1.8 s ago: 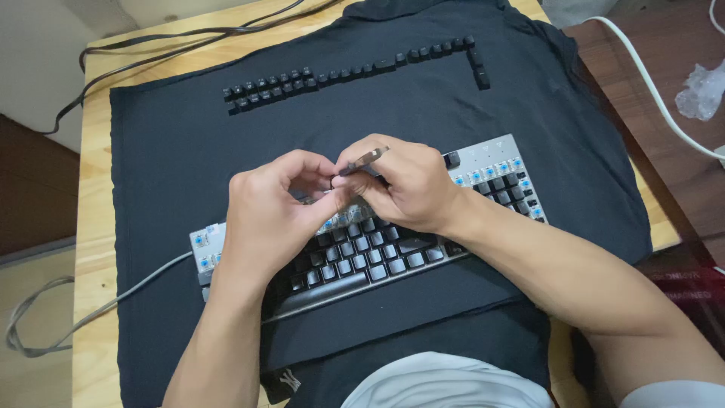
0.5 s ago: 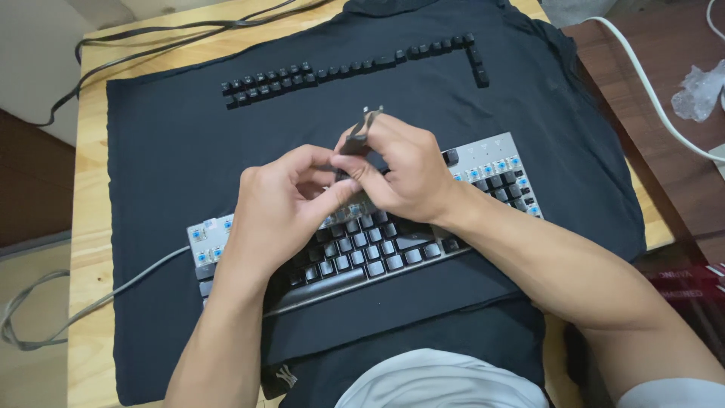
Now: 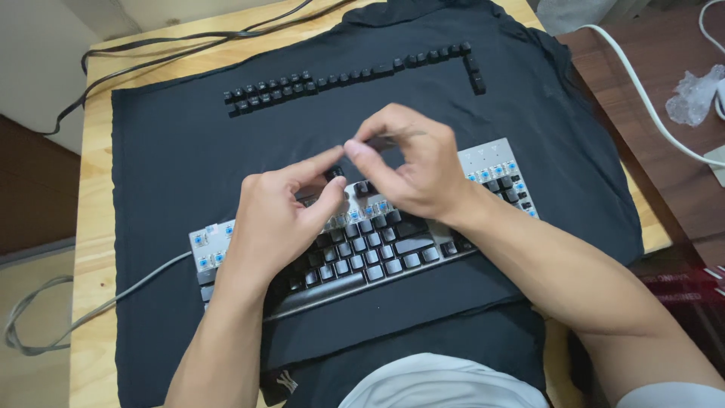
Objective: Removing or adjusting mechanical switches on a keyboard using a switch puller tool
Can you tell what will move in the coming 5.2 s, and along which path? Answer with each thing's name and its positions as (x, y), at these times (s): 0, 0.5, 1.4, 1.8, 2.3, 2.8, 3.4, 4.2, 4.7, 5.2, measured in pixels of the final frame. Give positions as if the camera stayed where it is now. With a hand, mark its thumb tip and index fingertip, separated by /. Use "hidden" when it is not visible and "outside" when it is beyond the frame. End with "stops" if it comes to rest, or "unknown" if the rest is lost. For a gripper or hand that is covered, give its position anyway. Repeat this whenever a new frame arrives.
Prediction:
keycap and switch puller: (379, 142) (378, 176) (345, 85) (316, 37) (317, 44) (336, 47) (362, 130) (367, 138) (365, 160) (357, 173)
black keycap: (334, 173) (334, 168) (337, 99) (316, 62) (317, 69) stops
left hand: (337, 183)/(350, 148) (344, 179)/(340, 159) (341, 201)/(347, 177) (341, 200)/(347, 184) (340, 200)/(346, 183) (351, 198)/(348, 180) (345, 199)/(347, 184) stops
right hand: (351, 143)/(357, 143) (341, 173)/(339, 157) (343, 103)/(354, 93) (324, 64)/(322, 58) (326, 63)/(320, 59) (335, 58)/(358, 69) (358, 144)/(363, 144) (353, 152)/(352, 148) (353, 177)/(356, 175) (346, 184)/(355, 181)

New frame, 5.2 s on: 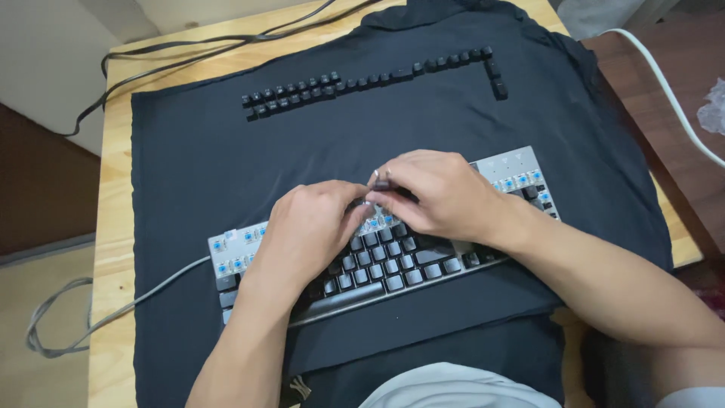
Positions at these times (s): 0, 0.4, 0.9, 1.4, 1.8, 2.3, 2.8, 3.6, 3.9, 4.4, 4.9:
keycap and switch puller: (382, 184) (387, 181) (388, 188) (388, 188) (389, 188) (388, 188) (389, 189) (390, 191) (390, 191) (441, 149) (399, 175)
black keycap: (381, 200) (381, 200) (381, 200) (381, 200) (381, 200) (381, 200) (381, 200) (381, 200) (381, 200) (394, 169) (374, 190)
left hand: (362, 208)/(365, 192) (362, 208)/(365, 192) (360, 209)/(367, 191) (361, 209)/(366, 191) (363, 210)/(367, 192) (363, 208)/(367, 198) (361, 207)/(366, 203) (361, 207)/(365, 206) (362, 206)/(366, 205) (364, 207)/(364, 201) (387, 205)/(374, 183)
right hand: (371, 195)/(379, 191) (379, 190)/(385, 189) (382, 193)/(372, 188) (382, 193)/(372, 187) (383, 190)/(372, 187) (382, 192)/(374, 187) (383, 192)/(378, 191) (383, 192)/(376, 191) (385, 191)/(377, 192) (401, 156)/(398, 158) (382, 181)/(384, 182)

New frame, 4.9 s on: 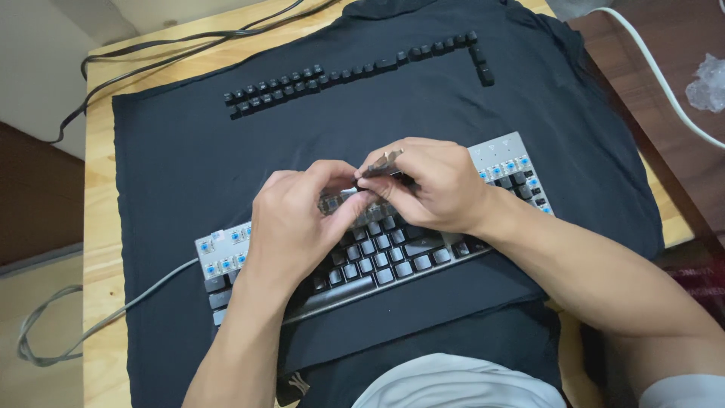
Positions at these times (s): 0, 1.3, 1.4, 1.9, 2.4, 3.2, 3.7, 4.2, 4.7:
keycap and switch puller: (379, 167) (385, 178) (386, 175) (393, 191) (400, 206) (394, 198) (394, 195) (376, 34) (326, 33)
black keycap: (358, 184) (361, 189) (362, 187) (361, 187) (359, 181) (360, 183) (364, 185) (361, 60) (329, 63)
left hand: (370, 198)/(356, 176) (366, 201)/(361, 178) (365, 201)/(362, 177) (361, 201)/(364, 178) (358, 192)/(364, 170) (355, 194)/(359, 168) stops
right hand: (362, 174)/(364, 175) (365, 176)/(361, 177) (368, 176)/(360, 175) (389, 165)/(402, 188) (381, 177)/(378, 188) (368, 185)/(363, 174) (371, 189)/(372, 175) (371, 63)/(370, 51) (342, 59)/(338, 58)

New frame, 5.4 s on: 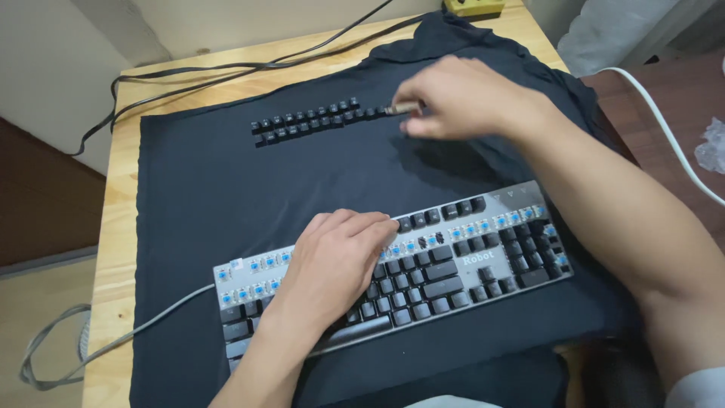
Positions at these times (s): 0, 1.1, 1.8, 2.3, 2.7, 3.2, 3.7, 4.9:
keycap and switch puller: (408, 108) (433, 188) (449, 160) (437, 171) (435, 171) (436, 188) (417, 224) (418, 220)
left hand: (387, 240)/(395, 228) (381, 243)/(394, 232) (385, 243)/(401, 223) (386, 242)/(404, 225) (387, 243)/(398, 222) (385, 238)/(394, 217) stops
right hand: (410, 127)/(400, 109) (429, 190)/(437, 205) (433, 175)/(431, 189) (419, 183)/(417, 184) (422, 184)/(416, 184) (412, 201)/(413, 202) (402, 231)/(398, 220) (406, 223)/(402, 222)

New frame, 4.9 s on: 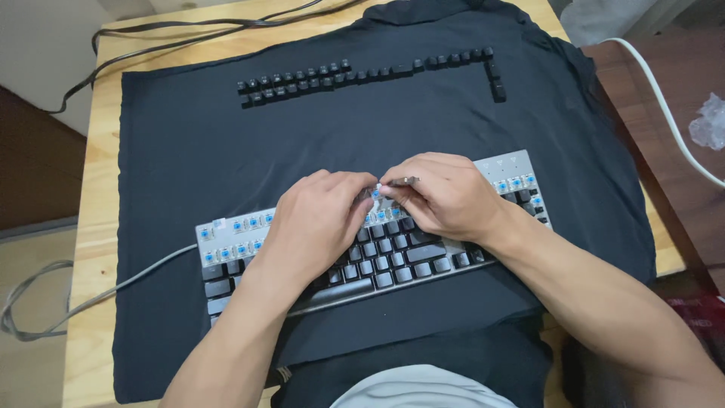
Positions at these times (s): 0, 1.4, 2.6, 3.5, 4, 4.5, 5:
keycap and switch puller: (400, 182) (402, 185) (409, 162) (409, 168) (412, 169) (425, 165) (447, 161)
left hand: (366, 198)/(372, 180) (364, 199)/(373, 192) (388, 198)/(376, 173) (378, 191)/(375, 174) (375, 196)/(378, 180) (377, 201)/(375, 164) (376, 195)/(382, 175)
right hand: (387, 184)/(384, 184) (386, 184)/(382, 183) (387, 166)/(384, 172) (383, 173)/(377, 174) (382, 175)/(375, 174) (393, 163)/(391, 163) (420, 155)/(412, 164)

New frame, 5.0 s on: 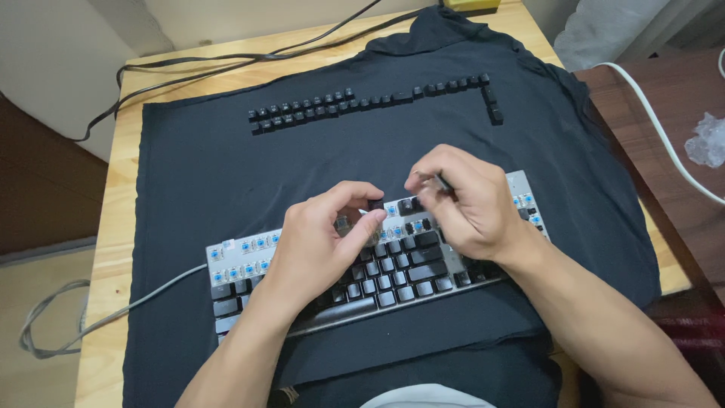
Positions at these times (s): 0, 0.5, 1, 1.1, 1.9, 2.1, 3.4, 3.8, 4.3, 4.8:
keycap and switch puller: (443, 184) (437, 198) (417, 213) (419, 214) (416, 215) (417, 216) (372, 54) (363, 60) (367, 53) (410, 39)
black keycap: (376, 205) (377, 206) (373, 195) (374, 197) (376, 201) (378, 206) (366, 79) (358, 87) stops
left hand: (377, 215)/(382, 197) (378, 217)/(383, 199) (371, 205)/(375, 183) (373, 207)/(377, 185) (377, 210)/(378, 188) (378, 214)/(378, 186) (369, 222)/(370, 202) (366, 222)/(367, 204) (367, 223)/(370, 204) (368, 220)/(373, 205)
right hand: (416, 178)/(410, 187) (406, 178)/(416, 213) (388, 204)/(383, 189) (390, 203)/(384, 191) (391, 205)/(383, 194) (390, 212)/(384, 198) (379, 81)/(376, 75) (364, 90)/(364, 79) (362, 77)/(360, 73) (404, 53)/(411, 64)

